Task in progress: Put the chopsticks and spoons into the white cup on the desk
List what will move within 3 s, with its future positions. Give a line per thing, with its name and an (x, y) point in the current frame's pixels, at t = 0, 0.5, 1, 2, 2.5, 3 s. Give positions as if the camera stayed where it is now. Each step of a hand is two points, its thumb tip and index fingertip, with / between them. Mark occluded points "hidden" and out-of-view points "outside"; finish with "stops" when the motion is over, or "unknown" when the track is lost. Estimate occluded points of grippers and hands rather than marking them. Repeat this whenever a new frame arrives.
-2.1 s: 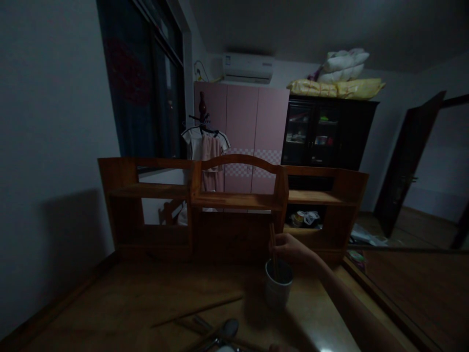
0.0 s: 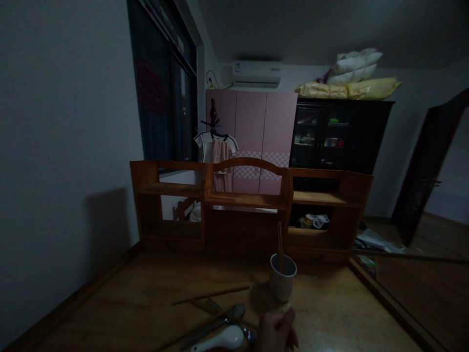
wooden chopstick: (234, 319) (234, 319) (234, 319) (256, 285) hidden hidden
wooden chopstick: hidden outside outside hidden hidden (207, 298)
left hand: (291, 305)/(296, 342) outside outside/(226, 346) (205, 345)/(222, 322) unknown

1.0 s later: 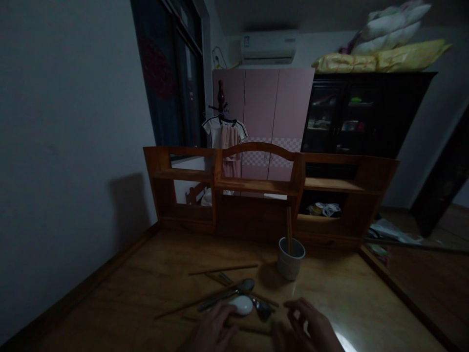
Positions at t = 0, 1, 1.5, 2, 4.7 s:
wooden chopstick: (243, 290) (266, 263) hidden hidden (227, 270)
wooden chopstick: (227, 326) hidden hidden (220, 271) hidden
left hand: (230, 328)/(237, 312) (219, 309)/(234, 293) unknown
right hand: (291, 318)/(282, 311) (298, 302)/(292, 302) unknown

